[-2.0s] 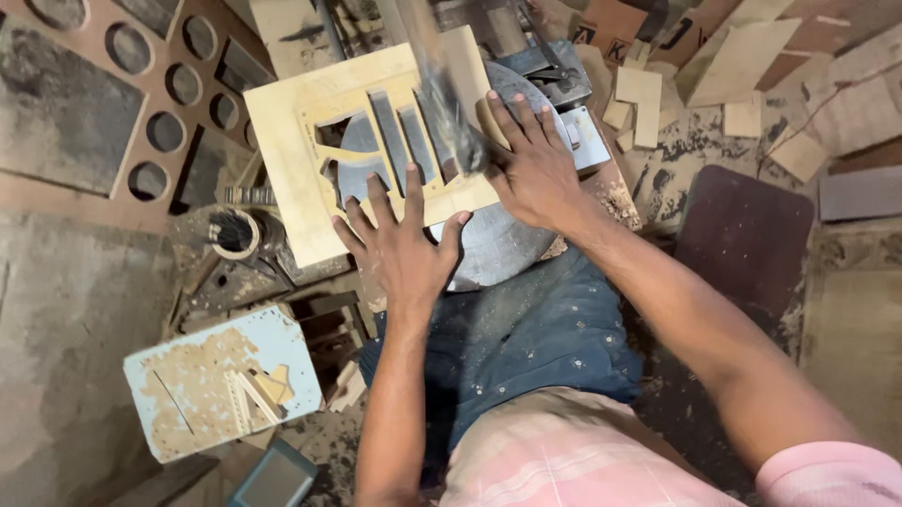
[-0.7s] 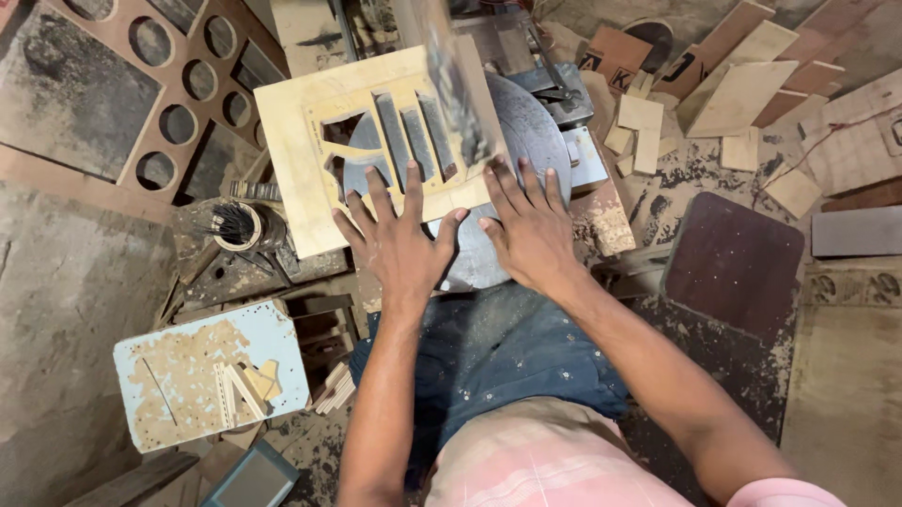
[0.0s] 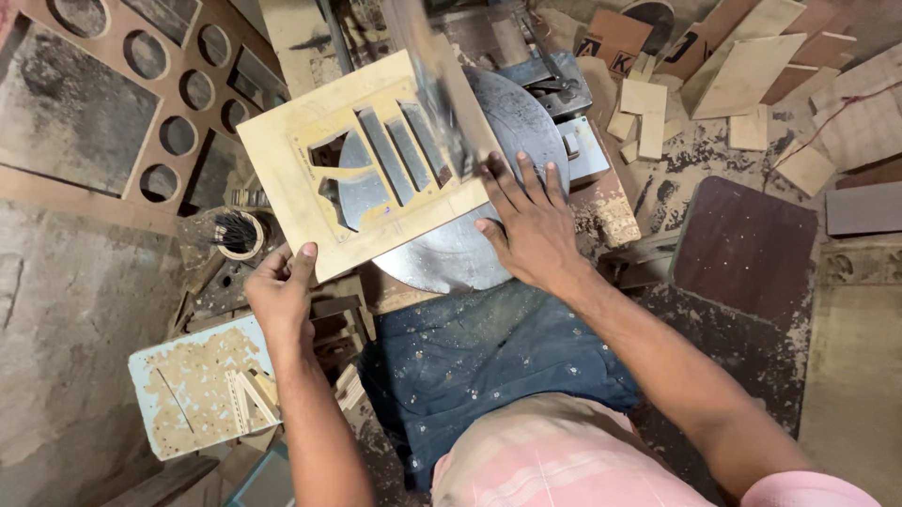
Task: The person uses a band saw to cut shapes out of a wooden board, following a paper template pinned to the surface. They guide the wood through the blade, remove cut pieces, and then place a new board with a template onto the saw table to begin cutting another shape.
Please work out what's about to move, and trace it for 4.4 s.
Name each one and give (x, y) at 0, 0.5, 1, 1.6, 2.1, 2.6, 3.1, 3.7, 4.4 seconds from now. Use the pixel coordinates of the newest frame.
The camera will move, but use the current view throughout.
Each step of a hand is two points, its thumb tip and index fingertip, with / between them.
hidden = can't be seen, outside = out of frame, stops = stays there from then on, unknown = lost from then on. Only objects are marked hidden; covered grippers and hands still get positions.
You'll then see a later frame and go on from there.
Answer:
plywood board with cut-out template: (369, 161) (361, 178) (402, 254) (429, 259) (427, 253) (429, 262) (385, 236) (375, 162) (403, 118)
left hand: (311, 250)/(305, 242) (323, 286)/(316, 273) (473, 355)/(466, 332) (521, 332)/(514, 313) (522, 326)/(515, 306) (524, 338)/(516, 317) (428, 336)/(418, 327) (307, 245)/(300, 229) (279, 112)/(277, 105)
right hand: (481, 222)/(488, 168) (472, 218)/(481, 164) (482, 196)/(473, 165) (484, 179)/(466, 148) (486, 172)/(481, 152) (487, 182)/(474, 156) (479, 196)/(476, 148) (489, 226)/(493, 169) (453, 261)/(486, 195)

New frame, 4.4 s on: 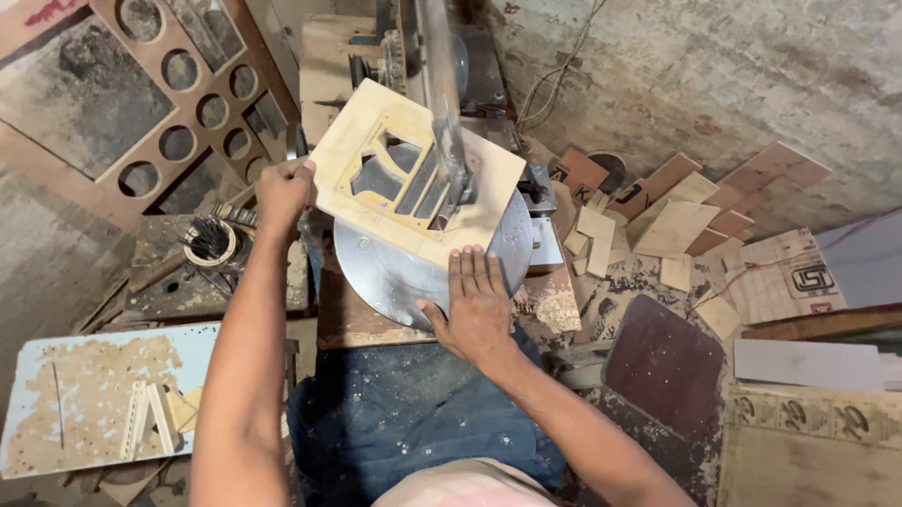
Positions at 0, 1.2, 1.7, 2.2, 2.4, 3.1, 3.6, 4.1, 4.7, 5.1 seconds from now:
plywood board with cut-out template: (411, 176) (435, 205) (439, 192) (445, 181) (446, 178) (447, 173) (445, 166) (445, 166) (454, 169) (474, 171)
left hand: (317, 144)/(315, 139) (419, 295)/(372, 251) (448, 292)/(390, 237) (453, 276)/(402, 229) (458, 272)/(407, 228) (466, 261)/(406, 221) (463, 256)/(405, 215) (461, 252)/(405, 210) (461, 255)/(409, 209) (455, 252)/(415, 197)
right hand: (422, 301)/(460, 253) (469, 308)/(473, 295) (464, 258)/(478, 235) (472, 242)/(477, 224) (472, 238)/(478, 222) (472, 230)/(470, 207) (474, 226)/(478, 220) (472, 220)/(469, 203) (473, 225)/(476, 213) (472, 242)/(473, 218)

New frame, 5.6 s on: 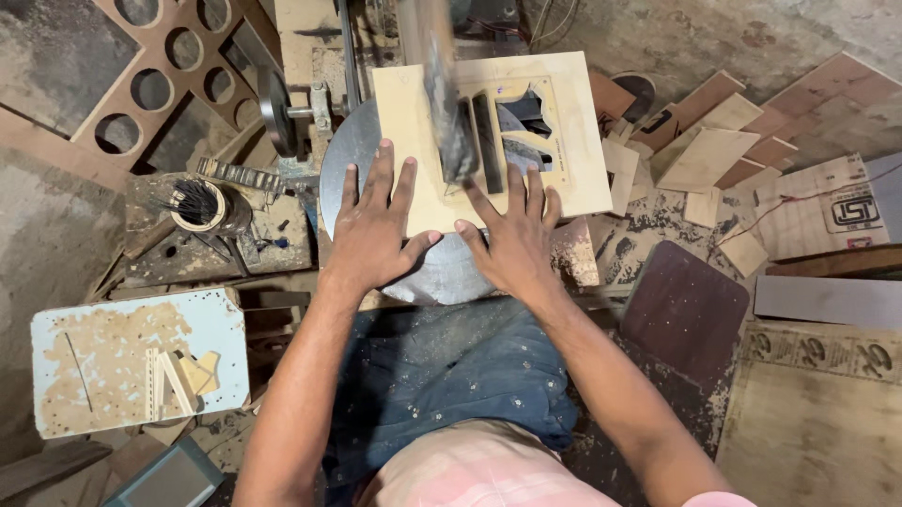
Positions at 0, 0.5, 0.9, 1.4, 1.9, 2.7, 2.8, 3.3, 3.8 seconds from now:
plywood board with cut-out template: (490, 142) (481, 143) (480, 139) (477, 136) (476, 140) (500, 160) (500, 171) (504, 239) (493, 255)
left hand: (438, 234)/(405, 158) (431, 233)/(395, 158) (428, 229)/(393, 154) (465, 282)/(413, 224) (472, 276)/(410, 215) (466, 265)/(403, 204) (463, 262)/(400, 201) (433, 231)/(400, 168) (424, 232)/(403, 169)
right hand: (459, 224)/(467, 184) (452, 223)/(462, 185) (450, 221)/(462, 185) (469, 212)/(478, 190) (489, 107)/(496, 47) (534, 140)/(547, 82) (538, 150)/(554, 89) (573, 265)/(595, 220) (562, 285)/(591, 246)

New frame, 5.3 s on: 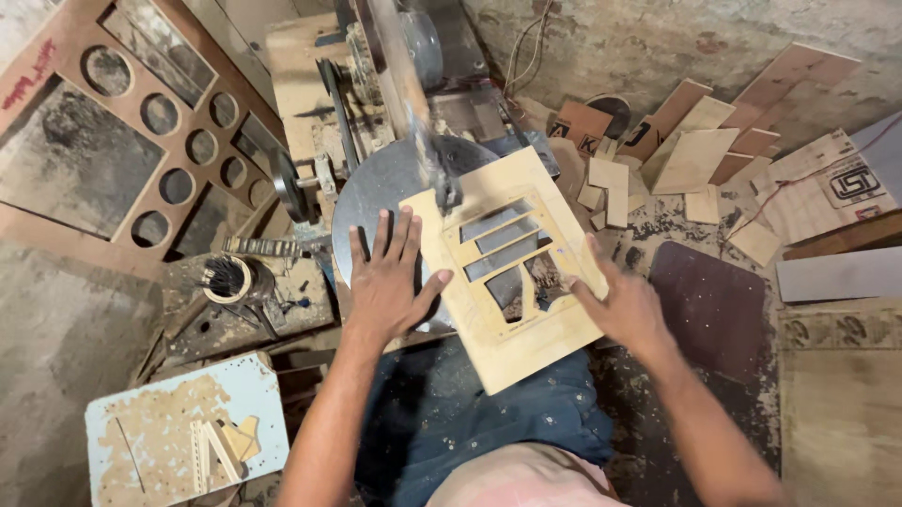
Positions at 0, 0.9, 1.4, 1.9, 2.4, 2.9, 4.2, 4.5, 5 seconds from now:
plywood board with cut-out template: (507, 265) (483, 172) (450, 168) (453, 176) (475, 179) (488, 208) (467, 227) (468, 227) (476, 217)
left hand: (448, 273)/(411, 217) (480, 325)/(426, 260) (494, 335)/(442, 266) (506, 330)/(472, 277) (488, 311)/(464, 281) (446, 312)/(423, 287) (440, 222)/(440, 217) (442, 221)/(439, 218) (411, 277)/(376, 256)
right hand: (573, 283)/(595, 237) (474, 239)/(480, 208) (473, 226)/(471, 203) (569, 180)/(583, 155) (621, 129)/(594, 132) (582, 235)/(589, 209) (377, 144)/(422, 51) (513, 77)/(453, 52) (572, 232)/(563, 229)

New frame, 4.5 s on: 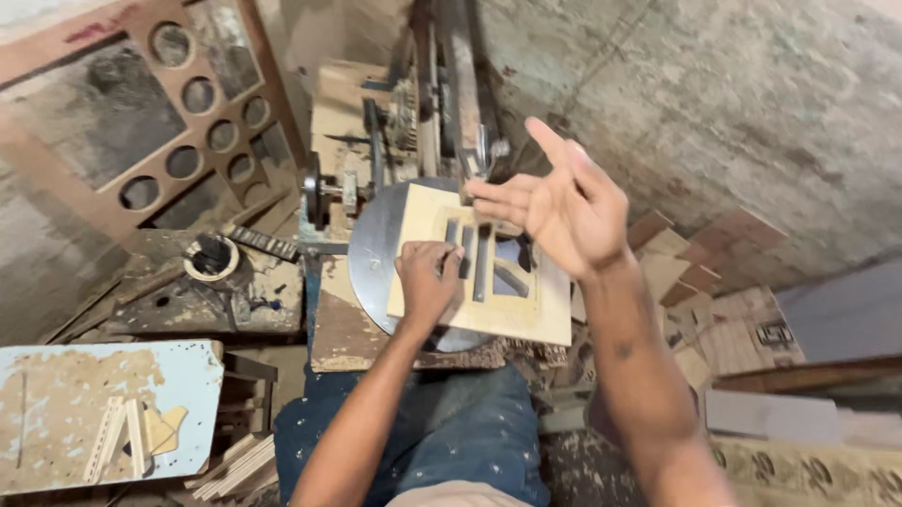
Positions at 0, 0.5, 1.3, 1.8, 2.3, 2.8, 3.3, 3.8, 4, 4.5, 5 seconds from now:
plywood board with cut-out template: (482, 265) (485, 261) (252, 374) (324, 414) (320, 426) (292, 419) (292, 432) (325, 435) (324, 433) (338, 436) (332, 437)
bunch of small cut wood pieces: (134, 435) (134, 435) (134, 435) (134, 435) (119, 393) (97, 372) (259, 410) (284, 423) (298, 420) (301, 421) (293, 429)
left hand: (462, 253)/(459, 251) (422, 294)/(394, 269) outside (156, 453)/(54, 430) (128, 401)/(59, 360) (105, 374)/(45, 350) (265, 447)/(249, 383) (322, 439)/(312, 417) (351, 414)/(337, 396) (293, 396)/(274, 378) (319, 442)/(293, 410)
right hand: (578, 152)/(530, 127) (559, 296)/(550, 294) (381, 371)/(373, 363) (376, 408)/(383, 403) (367, 417)/(373, 415) (340, 403)/(349, 400) (350, 414)/(356, 408) (387, 417)/(385, 413) (409, 402)/(392, 407) (425, 400)/(407, 405) (420, 404)/(399, 409)

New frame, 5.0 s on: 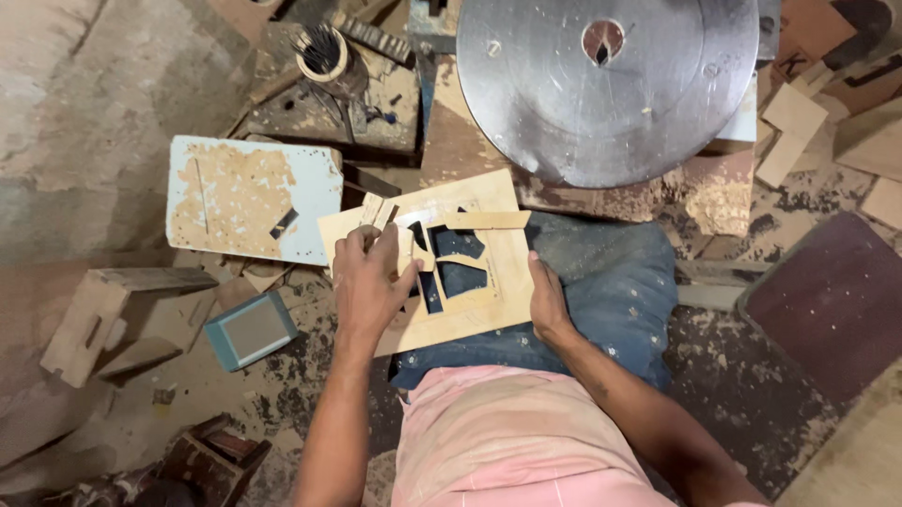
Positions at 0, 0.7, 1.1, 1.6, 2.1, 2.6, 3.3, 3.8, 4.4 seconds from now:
plywood board with cut-out template: (430, 261) (430, 267) (427, 268) (426, 268) (427, 265) (424, 283) (520, 329) (731, 366) (880, 325)
bunch of small cut wood pieces: (400, 245) (411, 258) (414, 271) (417, 273) (422, 278) (428, 296) (511, 331) (701, 362) (848, 317)
left hand: (414, 263)/(387, 225) (439, 278)/(423, 239) (437, 292)/(416, 246) (379, 286)/(376, 262) (402, 318)/(411, 272) (355, 272)/(339, 243) (395, 309)/(395, 303) (486, 300)/(495, 284) (485, 257)/(481, 250)
right hand: (532, 246)/(507, 246) (548, 247)/(504, 245) (539, 248)/(505, 249) (536, 247)/(501, 250) (540, 247)/(506, 249) (552, 267)/(509, 262) (657, 365)/(610, 347) (781, 480)/(741, 434) (872, 383)/(812, 372)

